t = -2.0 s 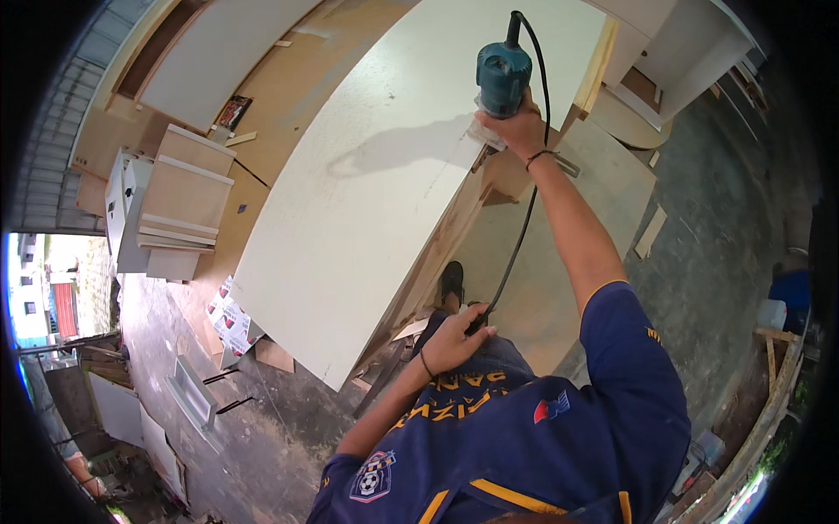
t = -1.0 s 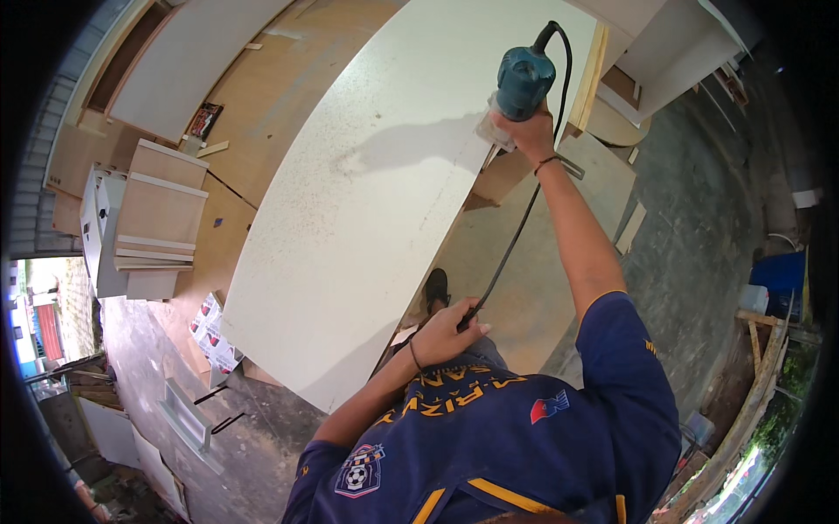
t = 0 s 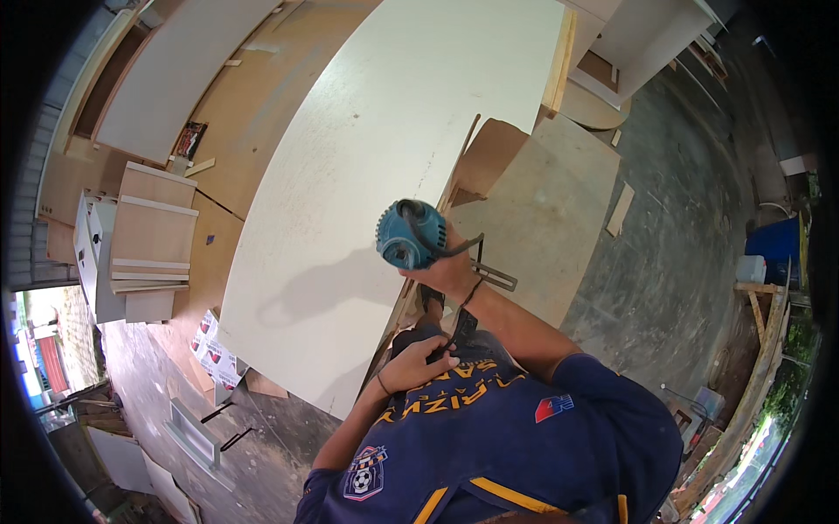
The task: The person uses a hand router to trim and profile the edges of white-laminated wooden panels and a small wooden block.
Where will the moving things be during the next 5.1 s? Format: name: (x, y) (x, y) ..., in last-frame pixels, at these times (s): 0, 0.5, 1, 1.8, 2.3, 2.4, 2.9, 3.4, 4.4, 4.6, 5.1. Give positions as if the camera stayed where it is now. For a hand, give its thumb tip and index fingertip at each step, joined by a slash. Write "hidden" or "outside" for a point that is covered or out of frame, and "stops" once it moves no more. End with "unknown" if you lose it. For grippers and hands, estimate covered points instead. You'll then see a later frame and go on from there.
teal corded trim router with edge guide: (413, 237) (518, 236) (609, 246) (743, 225) (723, 97) (717, 78) (657, 13) outside outside outside outside
left hand: (456, 362)/(450, 350) (464, 342)/(457, 332) (493, 306)/(490, 307) (658, 240)/(652, 244) (671, 149)/(668, 153) (670, 136)/(668, 141) (639, 87)/(634, 93) (630, 41)/(627, 46) (612, 21)/(609, 25) (609, 20)/(607, 24) (603, 16)/(600, 21)
right hand: (401, 265)/(420, 216) (464, 260)/(483, 223) (558, 249)/(584, 234) (724, 205)/(737, 204) (707, 89)/(711, 82) (698, 70)/(702, 63) (646, 21)/(638, 3) (601, 18)/outside (581, 18)/(563, 3) (576, 17)/(557, 2) (570, 11)/(558, 4)

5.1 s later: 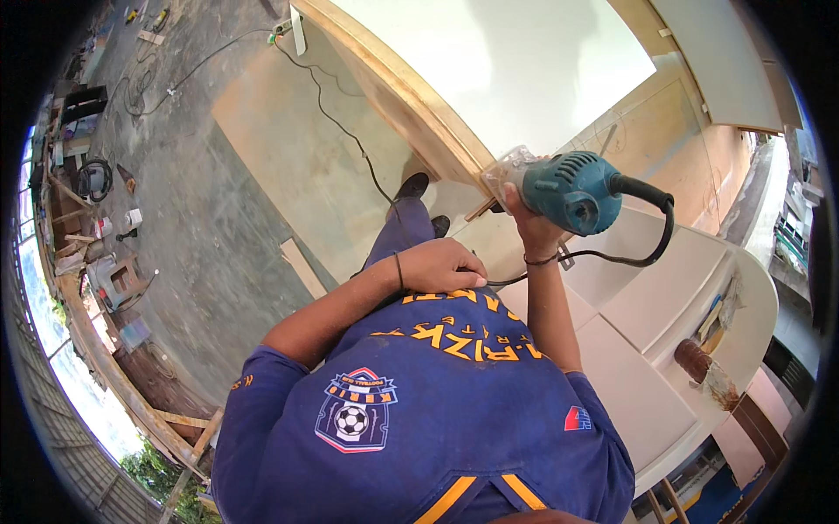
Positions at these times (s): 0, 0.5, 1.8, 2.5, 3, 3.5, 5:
teal corded trim router with edge guide: (562, 191) (581, 174) (627, 84) (652, 65) (662, 57) (674, 61) (495, 234)
left hand: (481, 282)/(477, 281) (494, 262)/(491, 263) (566, 215)/(555, 218) (610, 178)/(600, 185) (615, 155)/(607, 165) (600, 141)/(593, 145) (441, 306)/(477, 288)
right hand: (502, 185)/(526, 170) (524, 173)/(551, 154) (600, 96)/(631, 83) (630, 71)/(658, 68) (640, 61)/(664, 59) (650, 61)/(674, 62) (455, 287)/(453, 149)

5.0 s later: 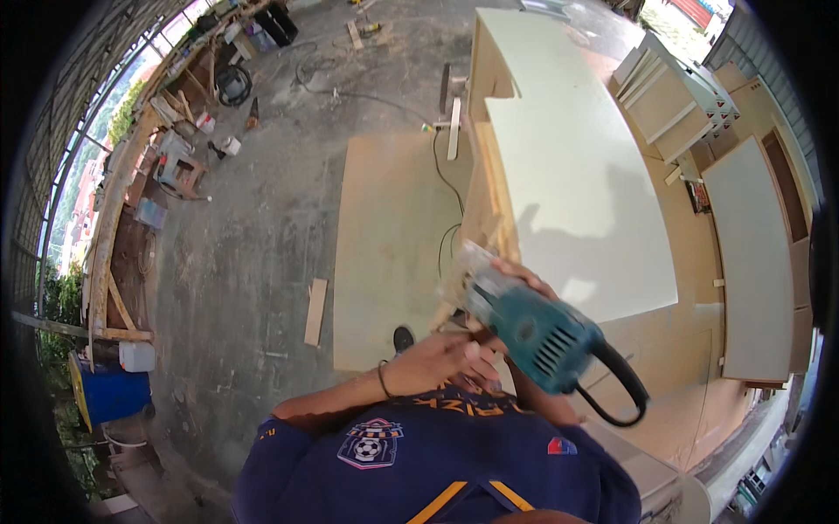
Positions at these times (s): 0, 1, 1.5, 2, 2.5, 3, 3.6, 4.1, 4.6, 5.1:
teal corded trim router with edge guide: (527, 325) (356, 202) (329, 150) (267, 112) (254, 98) (256, 101) (244, 99) stops
left hand: (476, 343)/(492, 361) (337, 214)/(332, 183) (288, 141)/(337, 155) (260, 121)/(279, 120) (254, 107)/(268, 97) (256, 113)/(264, 101) (241, 110)/(253, 97) stops
right hand: (485, 344)/(531, 268) (348, 227)/(364, 179) (335, 154)/(335, 123) (297, 121)/(291, 99) (314, 159)/(321, 152) (305, 147)/(310, 138) (266, 136)/(270, 124) (268, 138)/(272, 126) (261, 133)/(269, 126) (254, 129)/(262, 123)

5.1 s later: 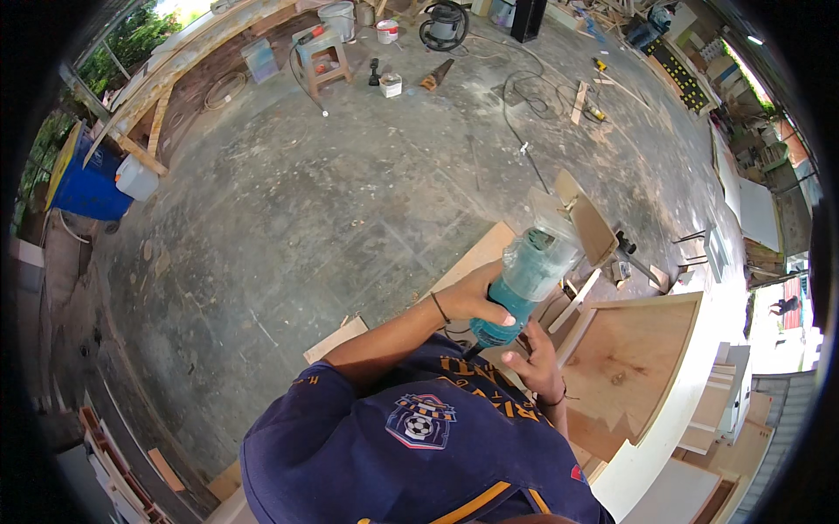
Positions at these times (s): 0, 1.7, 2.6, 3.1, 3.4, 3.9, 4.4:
teal corded trim router with edge guide: (527, 278) (534, 295) (536, 294) (533, 296) (533, 296) (530, 298) (527, 304)
left hand: (511, 319)/(532, 283) (553, 319)/(555, 257) (552, 319)/(554, 262) (549, 317)/(551, 259) (550, 319)/(551, 260) (548, 314)/(543, 263) (554, 312)/(541, 258)
right hand: (504, 355)/(509, 315) (468, 356)/(507, 308) stops

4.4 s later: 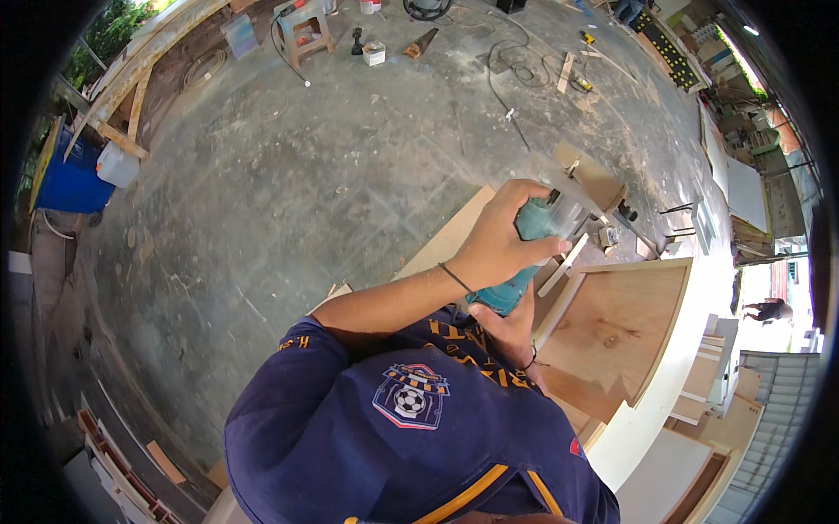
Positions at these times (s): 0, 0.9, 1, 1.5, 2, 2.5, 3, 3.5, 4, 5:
teal corded trim router with edge guide: (530, 245) (533, 241) (533, 240) (541, 238) (540, 247) (537, 246) (525, 242) (512, 261) (513, 261) (507, 252)
left hand: (560, 250)/(543, 196) (562, 246)/(547, 196) (561, 245)/(547, 196) (565, 251)/(557, 197) (565, 261)/(557, 206) (564, 263)/(553, 208) (547, 253)/(534, 205) (551, 254)/(541, 127) (553, 250)/(583, 178) (550, 230)/(537, 172)
right hand: (473, 307)/(505, 259) (476, 305)/(505, 260) (475, 306)/(505, 260) (476, 305)/(503, 264) (472, 313)/(505, 265) (471, 315)/(505, 267) (464, 312)/(501, 266) (466, 329)/(494, 274) (463, 332)/(490, 275) (463, 323)/(490, 275)

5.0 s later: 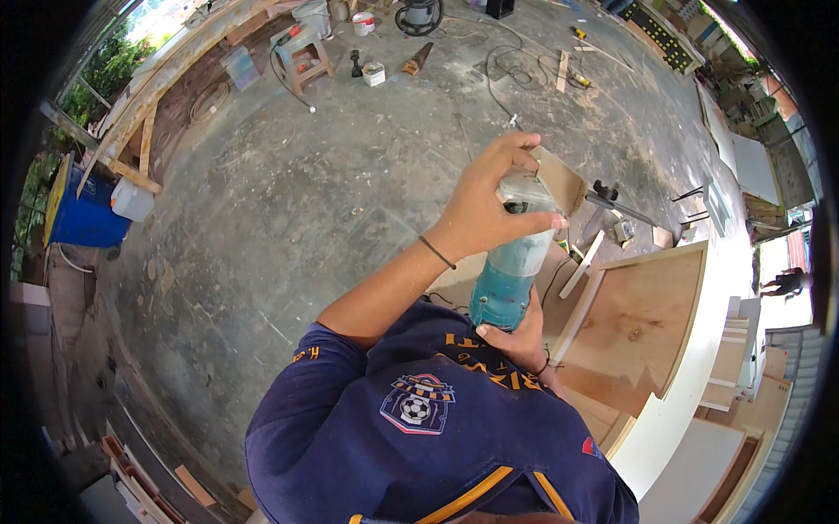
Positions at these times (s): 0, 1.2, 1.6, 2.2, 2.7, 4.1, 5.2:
teal corded trim router with edge guide: (516, 253) (522, 261) (519, 257) (520, 259) (517, 260) (509, 262) (493, 252)
left hand: (554, 227)/(534, 172) (534, 229)/(506, 150) (534, 226)/(547, 208) (530, 229)/(546, 202) (525, 226)/(542, 200) (517, 217)/(535, 199) (500, 270)/(515, 231)
right hand: (481, 327)/(504, 278) (484, 341)/(505, 282) (481, 334)/(505, 277) (482, 334)/(506, 275) (482, 334)/(505, 277) (479, 335)/(499, 280) (590, 228)/(605, 238)

